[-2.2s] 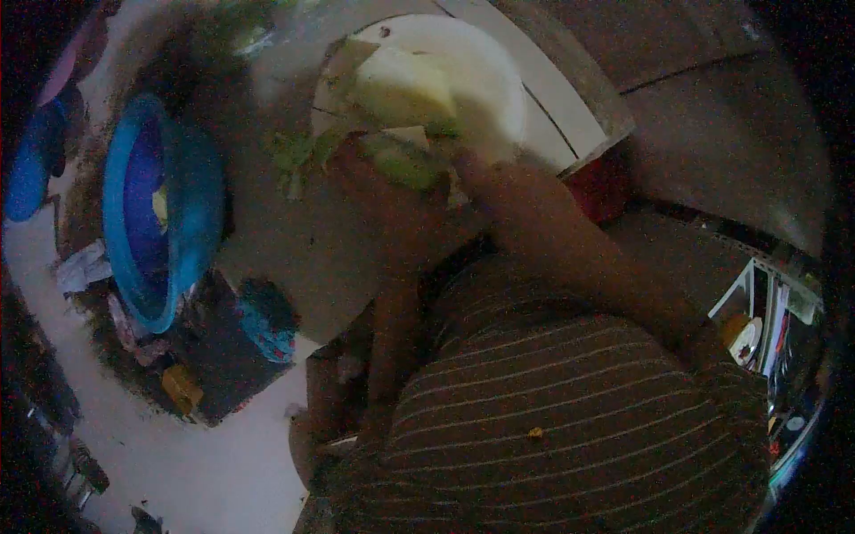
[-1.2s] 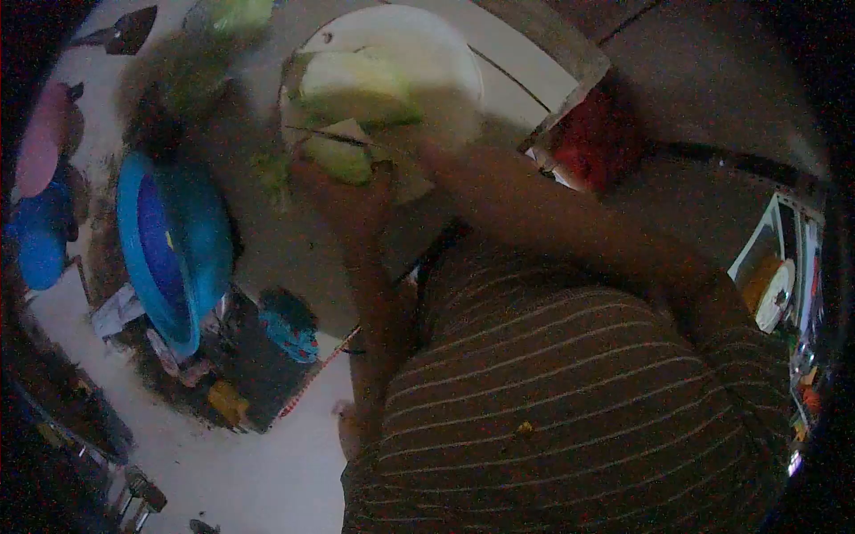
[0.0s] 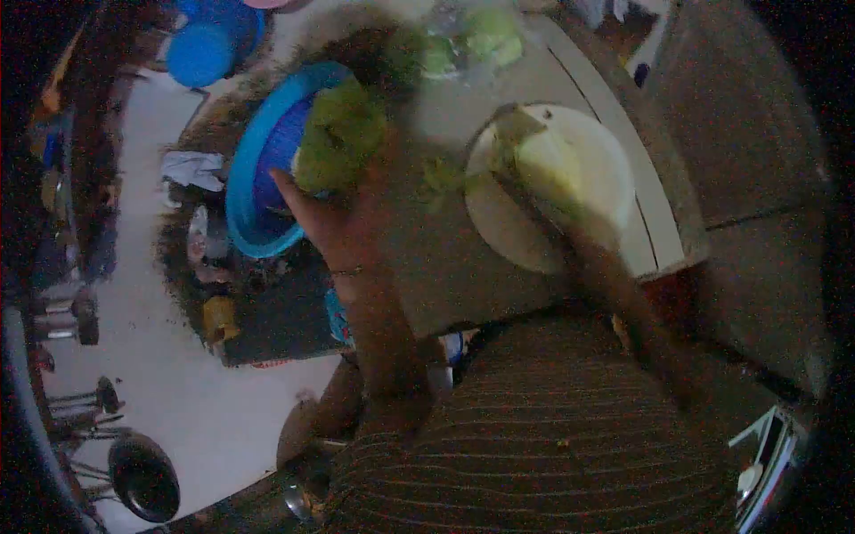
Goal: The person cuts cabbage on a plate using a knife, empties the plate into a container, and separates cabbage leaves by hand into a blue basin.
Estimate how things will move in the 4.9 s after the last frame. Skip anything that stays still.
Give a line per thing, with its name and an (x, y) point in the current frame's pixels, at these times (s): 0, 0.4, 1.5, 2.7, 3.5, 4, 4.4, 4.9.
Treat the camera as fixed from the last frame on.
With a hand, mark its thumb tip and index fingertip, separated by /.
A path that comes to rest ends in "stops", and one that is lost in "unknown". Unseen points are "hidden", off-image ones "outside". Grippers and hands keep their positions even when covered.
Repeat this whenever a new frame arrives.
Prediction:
black-handled kitchen knife: (537, 207) (523, 225) (530, 240) (530, 240) (521, 227) (493, 257) (486, 258) (480, 259)
green cabbage wedge: (339, 138) (268, 161) (431, 212) (373, 213) (428, 222) (440, 245) (445, 254) (450, 263)
green outer cabbage leaf: hidden hidden (440, 154) (478, 127) (466, 161) stops
left hand: (274, 174)/(330, 126) (213, 205)/(254, 146) (417, 232)/(433, 195) (338, 236)/(366, 193) (416, 232)/(415, 212) (444, 241)/(434, 229) (452, 242)/(435, 236) (467, 262)/(443, 240)
right hand: (568, 252)/(563, 221) (560, 271)/(561, 239) (456, 168)/(460, 158) (506, 118)/(511, 103) (553, 260)/(555, 238) (533, 312)/(513, 259) (529, 319)/(504, 266) (508, 318)/(493, 273)

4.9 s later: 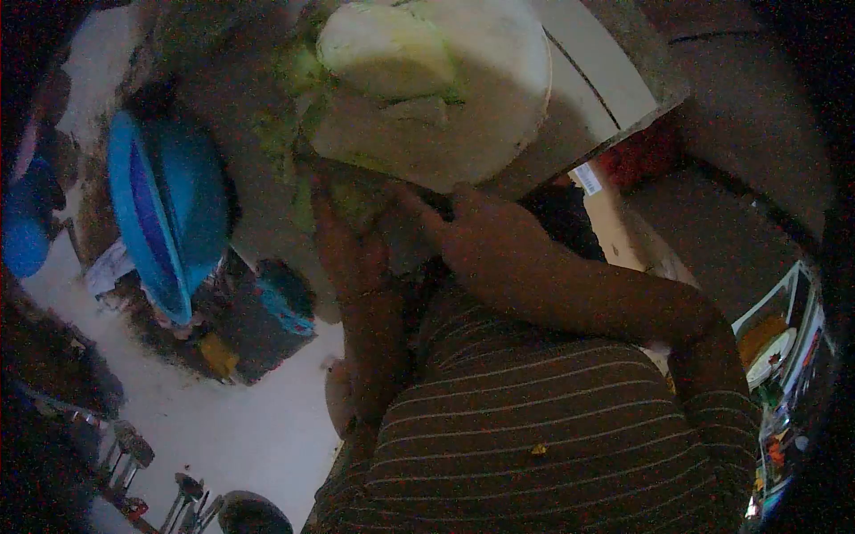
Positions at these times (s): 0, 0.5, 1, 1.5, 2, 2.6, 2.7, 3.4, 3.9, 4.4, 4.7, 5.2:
black-handled kitchen knife: (381, 175) (385, 150) (396, 142) (357, 177) (347, 174) (351, 138) (352, 138) (394, 169) (402, 160) (387, 163) (388, 135) (385, 120)
green cabbage wedge: (350, 196) (338, 197) (358, 186) (355, 188) (350, 196) (348, 185) (350, 184) (353, 188) (362, 168) (354, 196) (357, 200) (302, 210)
left hand: (368, 186)/(331, 170) (317, 191)/(313, 181) (361, 195)/(327, 175) (369, 190)/(326, 179) (361, 197)/(321, 181) (366, 177)/(342, 164) (366, 178)/(339, 164) (371, 180)/(337, 159) (381, 162)/(334, 145) (358, 196)/(322, 178) (348, 216)/(323, 194) (289, 276)/(247, 241)
right hand: (457, 242)/(407, 188) (440, 191)/(393, 144) (491, 178)/(438, 138) (484, 216)/(397, 181) (433, 217)/(358, 177) (421, 183)/(365, 141) (423, 170)/(376, 137) (486, 212)/(409, 165) (496, 212)/(429, 158) (465, 208)/(408, 165) (482, 180)/(424, 135) (462, 146)/(417, 113)

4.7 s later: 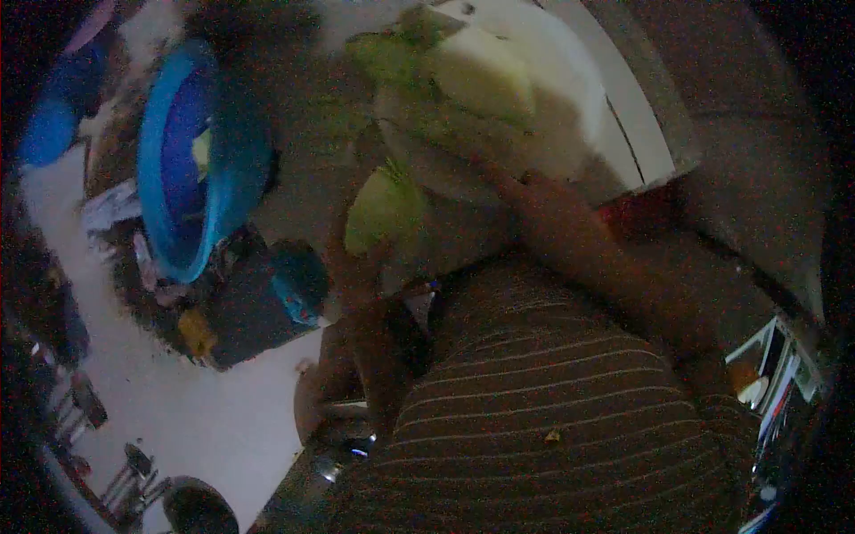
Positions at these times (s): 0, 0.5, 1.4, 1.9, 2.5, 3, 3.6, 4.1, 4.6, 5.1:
black-handled kitchen knife: (452, 154) (450, 137) (443, 134) (448, 137) (462, 146) (450, 133) (456, 127) (502, 76) (574, 110) (551, 127)
green cabbage wedge: (385, 210) (334, 207) (160, 180) (216, 186) (216, 186) (227, 156) (228, 155) (231, 147) stops
left hand: (391, 222)/(362, 195) (322, 270)/(277, 223) (128, 206)/(138, 179) (148, 204)/(151, 196) (183, 209)/(173, 192) (217, 163)/(217, 149) (214, 162)/(217, 159) (188, 153)/(180, 153) (506, 63)/(481, 6) (488, 65)/(483, 22)
right hand: (528, 216)/(484, 163) (510, 181)/(478, 140) (511, 177)/(484, 136) (509, 178)/(476, 136) (519, 191)/(494, 149) (512, 176)/(490, 134) (517, 175)/(497, 132) (553, 144)/(548, 90) (649, 190)/(639, 148) (615, 144)/(583, 121)

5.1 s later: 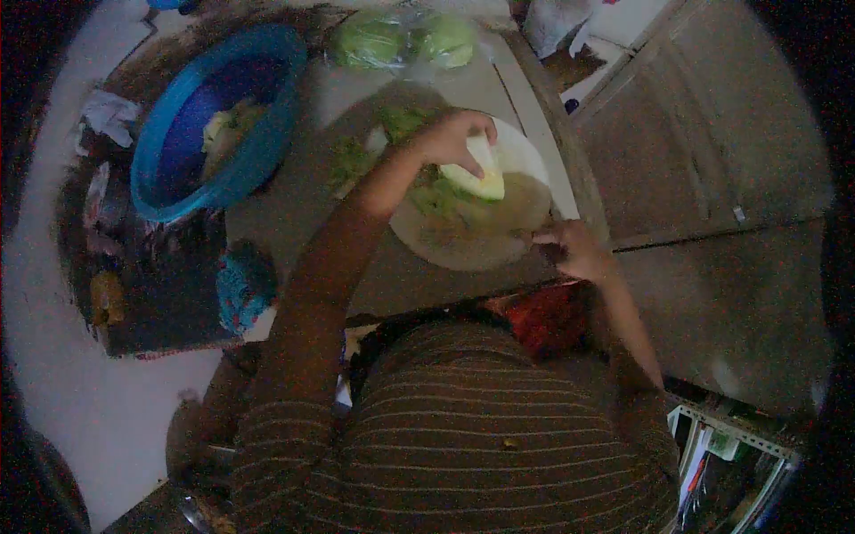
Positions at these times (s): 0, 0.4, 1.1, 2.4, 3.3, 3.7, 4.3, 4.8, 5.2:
black-handled kitchen knife: (505, 235) (488, 165) (499, 187) (516, 199) (527, 211) (534, 203) (518, 221) (502, 204) (506, 203)
pale cabbage wedge: (474, 166) (397, 157) (450, 212) (473, 203) (452, 192) (457, 187) (448, 189) (438, 198) (442, 205)
left hand: (477, 174)/(488, 140) (400, 158)/(376, 119) (436, 227)/(442, 165) (487, 223)/(478, 174) (479, 210)/(464, 171) (482, 194)/(474, 164) (484, 194)/(456, 158) (465, 209)/(448, 163) (470, 211)/(451, 167)
right hand: (552, 257)/(531, 235) (522, 172)/(501, 159) (519, 239)/(512, 217) (526, 283)/(532, 231) (503, 273)/(507, 223) (508, 238)/(505, 218) (504, 280)/(508, 233) (499, 284)/(500, 225) (490, 265)/(502, 216)

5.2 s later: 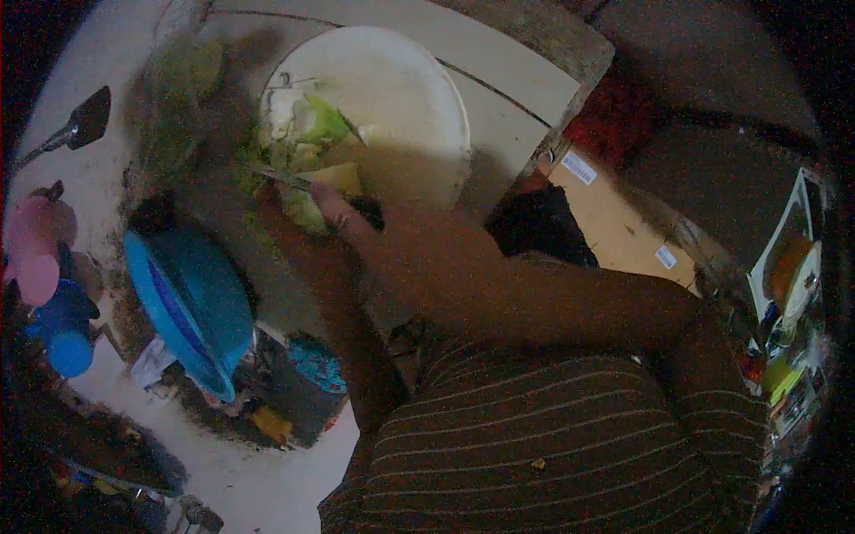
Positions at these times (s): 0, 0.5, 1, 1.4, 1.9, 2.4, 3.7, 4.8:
black-handled kitchen knife: (307, 186) (316, 190) (341, 167) (329, 114) (264, 303) (264, 303) (264, 303) (371, 129)
pale cabbage wedge: (315, 199) (312, 204) (289, 196) (273, 228) (249, 271) (256, 254) (184, 236) (315, 229)
large pale cabbage leaf: hidden hidden hidden hidden (233, 198) (256, 123) (291, 194) (291, 194)
left hand: (328, 190)/(267, 182) (315, 192)/(263, 182) (324, 196)/(262, 178) (258, 245)/(252, 229) (199, 273)/(214, 226) (194, 256)/(208, 205) (216, 262)/(138, 253) (346, 225)/(288, 234)
right hand: (379, 248)/(335, 184) (370, 249)/(325, 205) (390, 203)/(353, 154) (426, 166)/(373, 118) (273, 192)/(202, 174) (258, 125)/(245, 104) (186, 175)/(202, 227) (417, 164)/(399, 141)

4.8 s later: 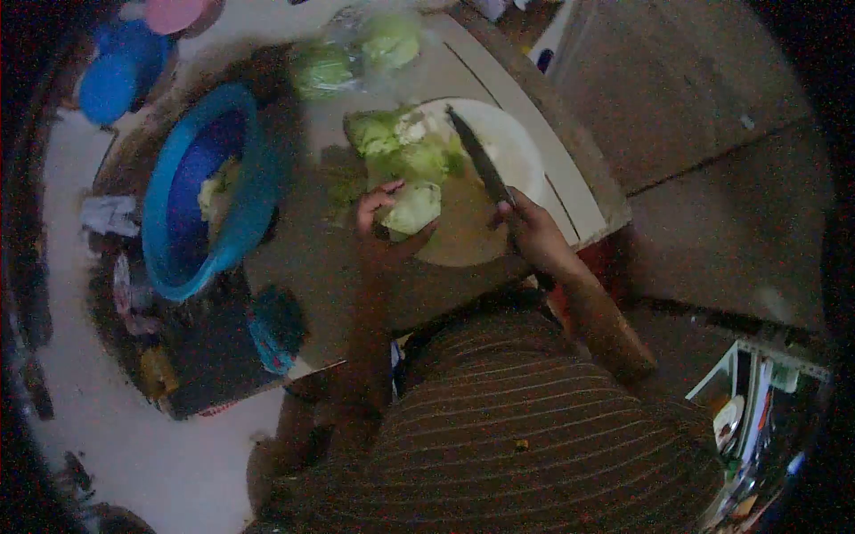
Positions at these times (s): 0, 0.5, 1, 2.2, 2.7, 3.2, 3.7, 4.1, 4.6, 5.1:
black-handled kitchen knife: (490, 178) (450, 229) (447, 222) (464, 203) (440, 240) (493, 185) (542, 135) (515, 132) (495, 149) (476, 200)
pale cabbage wedge: (412, 208) (431, 227) (435, 234) (419, 238) (416, 253) (411, 269) (235, 191) (240, 166) (246, 182) (246, 182)
left hand: (432, 223)/(392, 197) (445, 248)/(414, 221) (448, 251)/(421, 224) (436, 253)/(403, 236) (437, 259)/(403, 245) (416, 297)/(385, 273) (253, 211)/(228, 194) (249, 181)/(237, 181) (509, 218)/(487, 202) (483, 250)/(498, 248)
right hand: (500, 215)/(492, 198) (490, 267)/(478, 229) (486, 252)/(475, 219) (489, 234)/(482, 218) (483, 263)/(472, 243) (494, 212)/(488, 194) (556, 159)/(552, 140) (530, 162)/(525, 141) (493, 170)/(488, 159) (481, 219)/(457, 193)

